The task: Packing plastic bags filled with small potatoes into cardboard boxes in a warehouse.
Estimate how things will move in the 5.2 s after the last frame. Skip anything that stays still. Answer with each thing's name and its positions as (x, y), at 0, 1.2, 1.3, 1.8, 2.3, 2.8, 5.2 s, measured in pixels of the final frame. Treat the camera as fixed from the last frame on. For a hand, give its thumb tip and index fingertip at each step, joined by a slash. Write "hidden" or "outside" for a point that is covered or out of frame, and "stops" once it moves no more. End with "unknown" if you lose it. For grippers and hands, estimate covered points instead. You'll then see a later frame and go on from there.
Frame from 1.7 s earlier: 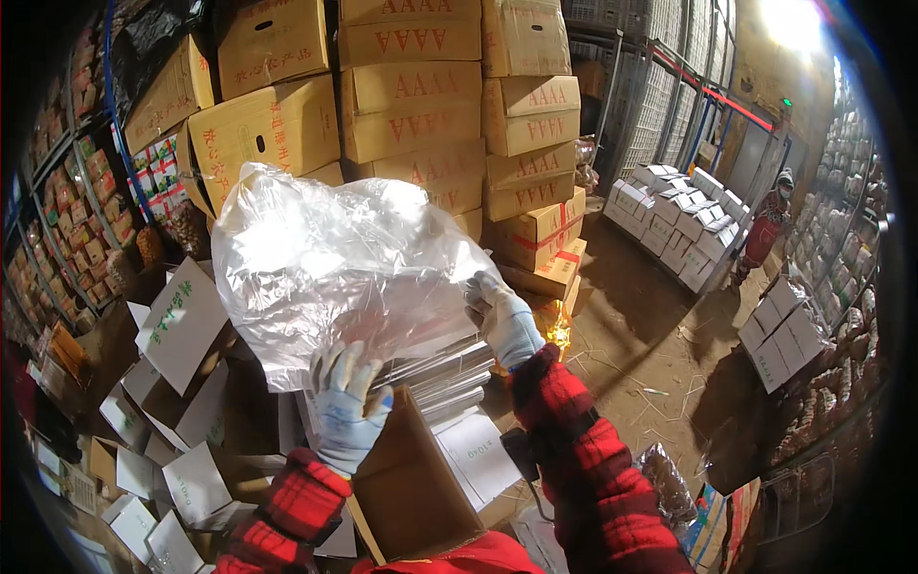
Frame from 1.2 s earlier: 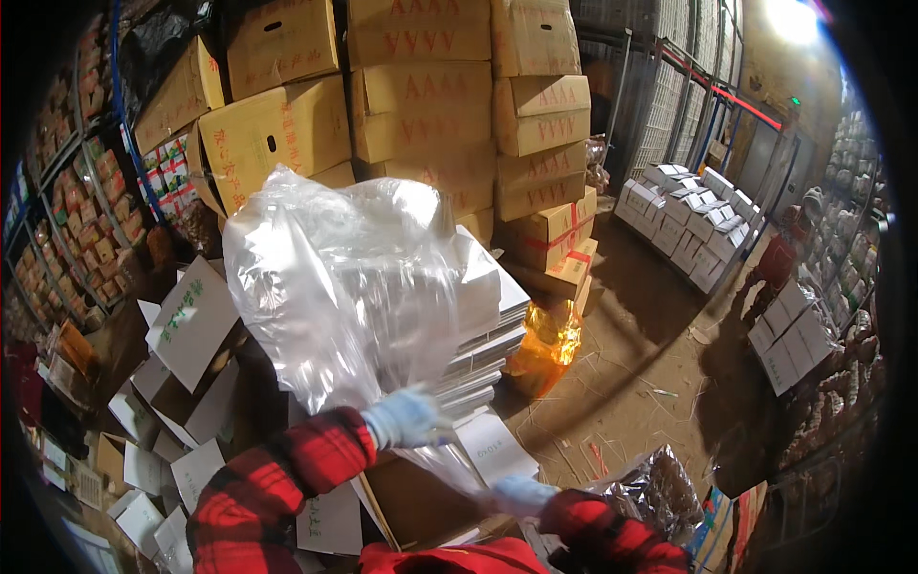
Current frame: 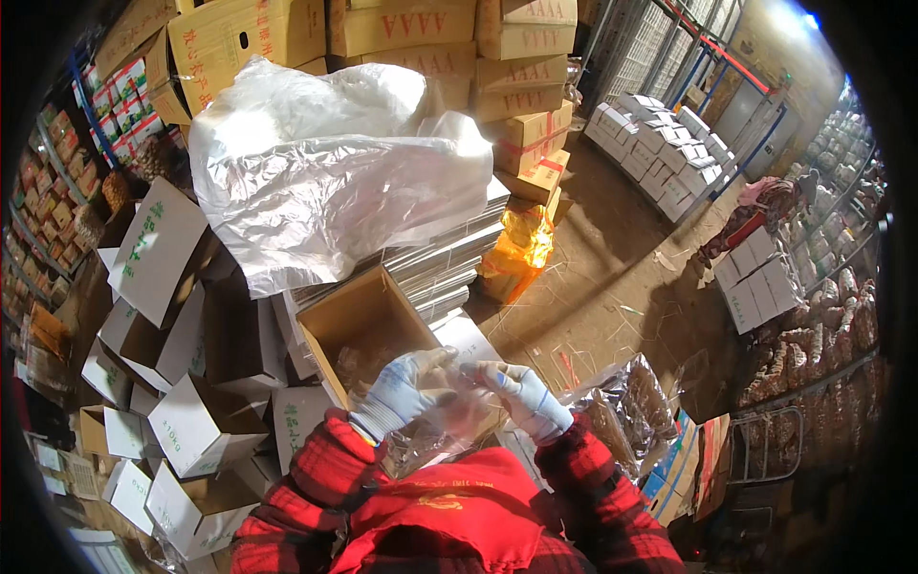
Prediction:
clear plastic bag: (438, 409) (424, 408) (430, 410) (429, 418) (423, 411) (428, 412) (405, 434)
left hand: (452, 396)/(450, 354) (437, 395)/(442, 379) (432, 392)/(436, 377) (437, 398)/(438, 382) (412, 380)/(414, 371) (434, 400)/(439, 392) (336, 449)/(334, 440)
right hand: (483, 375)/(468, 373) (466, 373)/(457, 385) (464, 376)/(456, 388) (463, 389)/(448, 398) (475, 385)/(475, 390) (460, 399)/(463, 399) (482, 387)/(470, 378)

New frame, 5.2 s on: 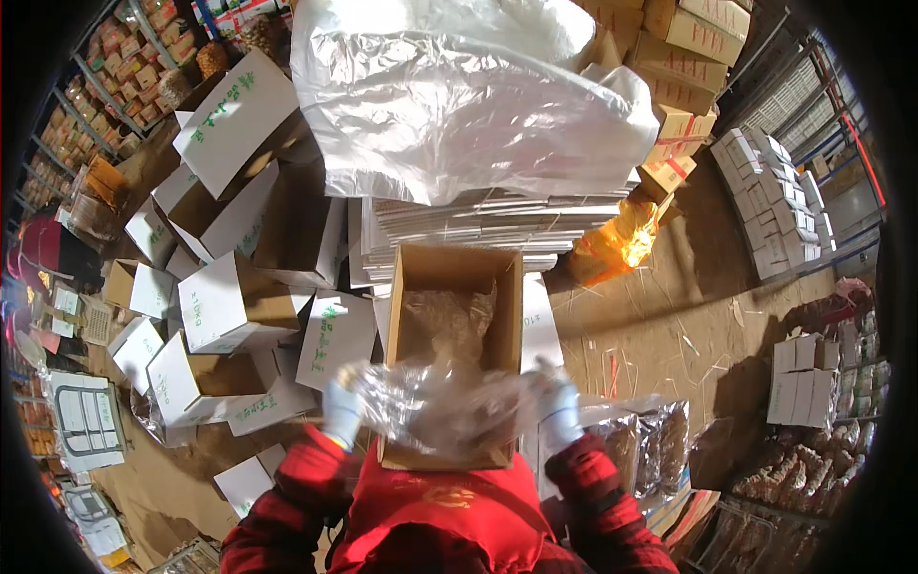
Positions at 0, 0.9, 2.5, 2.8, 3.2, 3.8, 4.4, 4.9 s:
white cardboard box with brown interior: (453, 352) (453, 352) (474, 325) (507, 325) (556, 364) (680, 535) (667, 498) (667, 498)
clear plastic bag: (445, 395) (451, 322) (436, 336) (464, 325) (533, 334) (680, 534) (683, 499) (683, 499)
left hand: (365, 383)/(367, 373) (383, 288)/(378, 294) (380, 302)/(394, 316) (379, 292)/(389, 301) (445, 373)/(455, 353) (511, 467)/(519, 445) (380, 439)/(369, 431) (238, 306)/(218, 298)
right hand: (544, 377)/(536, 361) (559, 321)/(560, 323) (519, 322)/(519, 322) (538, 369)/(531, 366) (567, 448)/(568, 440) outside (699, 521)/(703, 519) (461, 507)/(466, 497)

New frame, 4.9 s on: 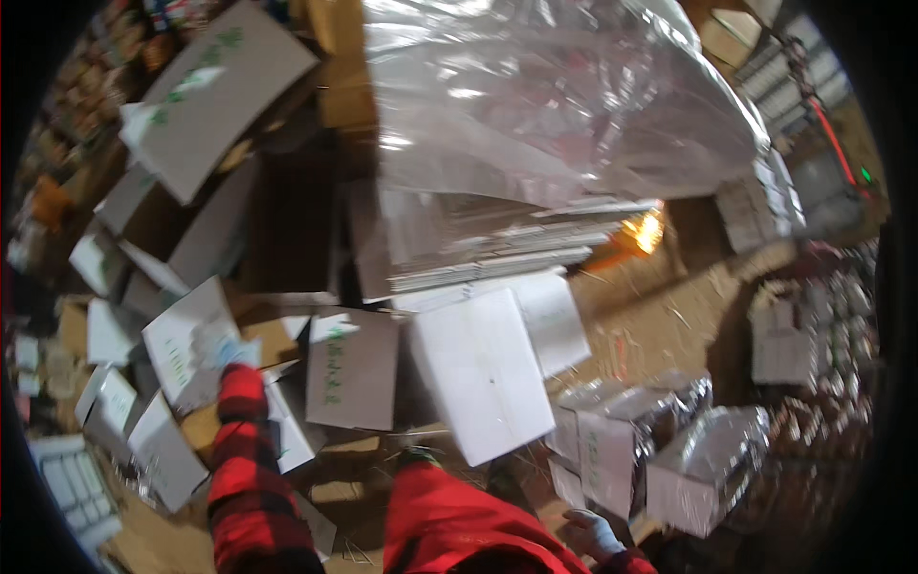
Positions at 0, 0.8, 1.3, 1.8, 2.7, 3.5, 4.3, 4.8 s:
white cardboard box with brown interior: (218, 342) (453, 391) (536, 369) (545, 357) (713, 379) stops
clear plastic bag: hidden hidden (552, 115) (552, 115) (616, 153) (617, 155) (601, 134) (614, 132)
left hand: (230, 347)/(201, 341) (237, 380)/(225, 339) (495, 273)/(497, 243) (505, 379)/(500, 345) (727, 271)/(732, 256) (732, 253)/(731, 253) (724, 218)/(721, 217) (754, 243)/(753, 239)
right hand: (562, 524)/(561, 513) (684, 425)/(655, 394) (611, 395)/(605, 387) (663, 269)/(659, 249) (755, 286)/(727, 267) (740, 291)/(724, 273) (738, 277)/(732, 279) (745, 262)/(739, 258)

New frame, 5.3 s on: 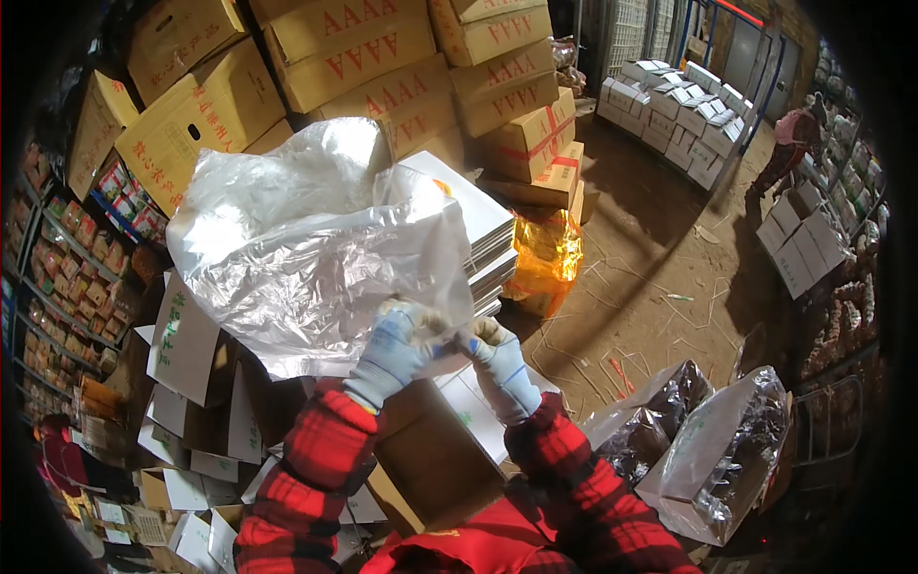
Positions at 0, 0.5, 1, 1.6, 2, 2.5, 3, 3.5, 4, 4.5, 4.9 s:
left hand: (429, 325)/(427, 316) (414, 319)/(411, 318) (421, 340)/(423, 323) (454, 376)/(450, 350) (403, 315)/(406, 311) (432, 358)/(429, 339) (453, 346)/(448, 334) (462, 365)/(463, 356) (424, 320)/(426, 318) (377, 300)/(386, 300) (417, 330)/(416, 336)
right hand: (467, 334)/(466, 339) (445, 329)/(449, 310) (469, 347)/(464, 329) (468, 359)/(460, 377) (488, 357)/(489, 376) (476, 348)/(472, 340) (494, 343)/(472, 344) (486, 355)/(481, 360) (475, 350)/(473, 349) (463, 349)/(468, 338) (435, 345)/(442, 336)

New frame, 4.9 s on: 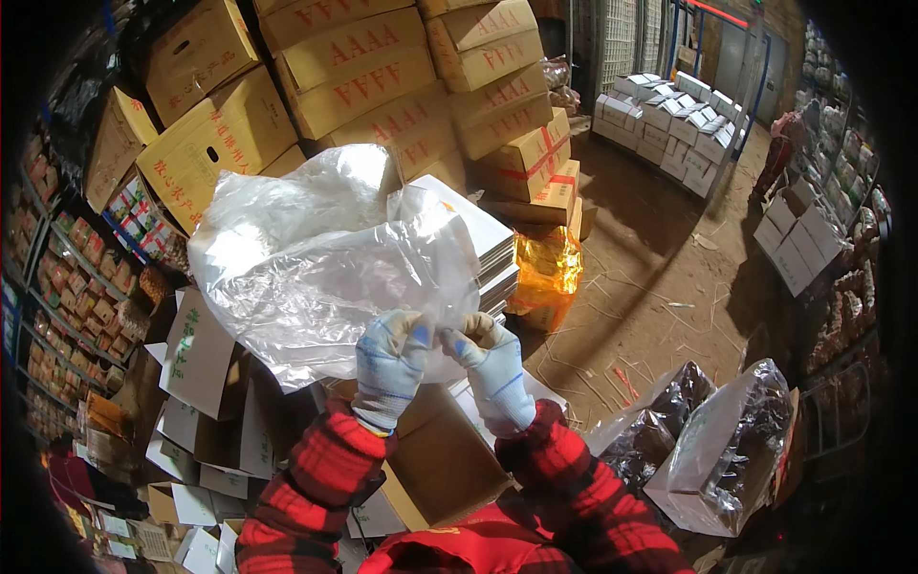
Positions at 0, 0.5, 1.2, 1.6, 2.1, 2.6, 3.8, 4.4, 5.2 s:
clear plastic bag: (351, 297) (349, 299) (137, 346) outside (409, 480) (402, 507) (395, 536) (402, 542) (408, 538)
left hand: (429, 325)/(429, 332) (382, 296)/(394, 299) unknown
right hand: (446, 337)/(451, 330) (462, 345)/(463, 339) (366, 289)/(348, 256) (310, 537)/(304, 530) (453, 529)/(441, 493) (437, 512)/(440, 497) (414, 506)/(416, 512) (402, 526)/(407, 524) (427, 520)/(437, 521)

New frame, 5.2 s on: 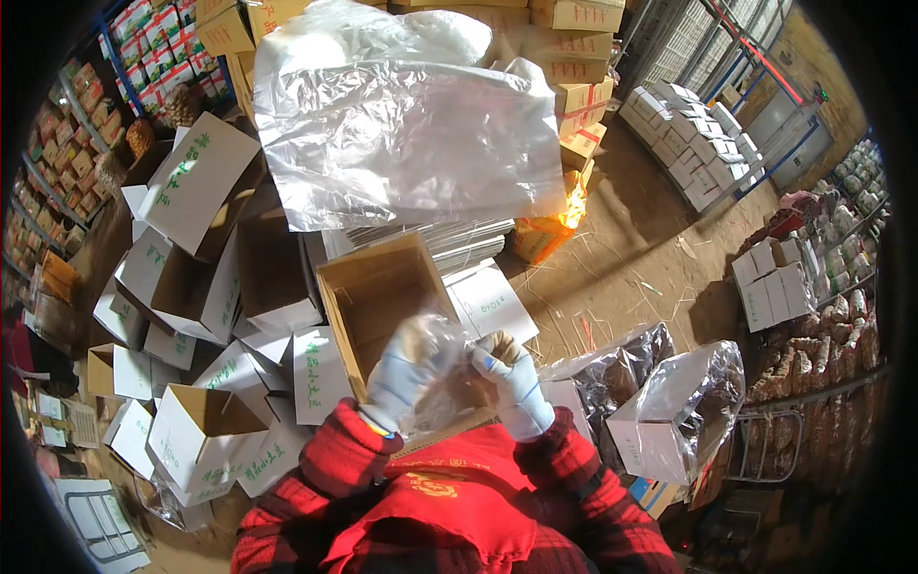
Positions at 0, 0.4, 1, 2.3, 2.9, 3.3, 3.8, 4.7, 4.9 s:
white cardboard box with brown interior: (394, 327) (394, 327) (394, 327) (394, 327) (394, 327) (394, 327) (409, 318) (424, 317) (456, 299)
clear plastic bag: (445, 380) (423, 370) (426, 345) (401, 375) (400, 337) (405, 352) (423, 341) (398, 340) (422, 322)
left hand: (413, 328)/(421, 323) (385, 324)/(382, 316) (362, 339)/(364, 332) (279, 338)/(282, 339) (338, 374)/(335, 375) (298, 398)/(298, 399) (349, 439)/(357, 433) (331, 335)/(338, 336) (330, 328)/(333, 320)
right hand: (482, 352)/(490, 355) (472, 348)/(479, 344) (438, 343)/(430, 330) (517, 355)/(511, 351) (481, 331)/(472, 335) (481, 393)/(488, 396) (488, 446)/(477, 442) (463, 355)/(478, 354) (469, 356)/(481, 350)

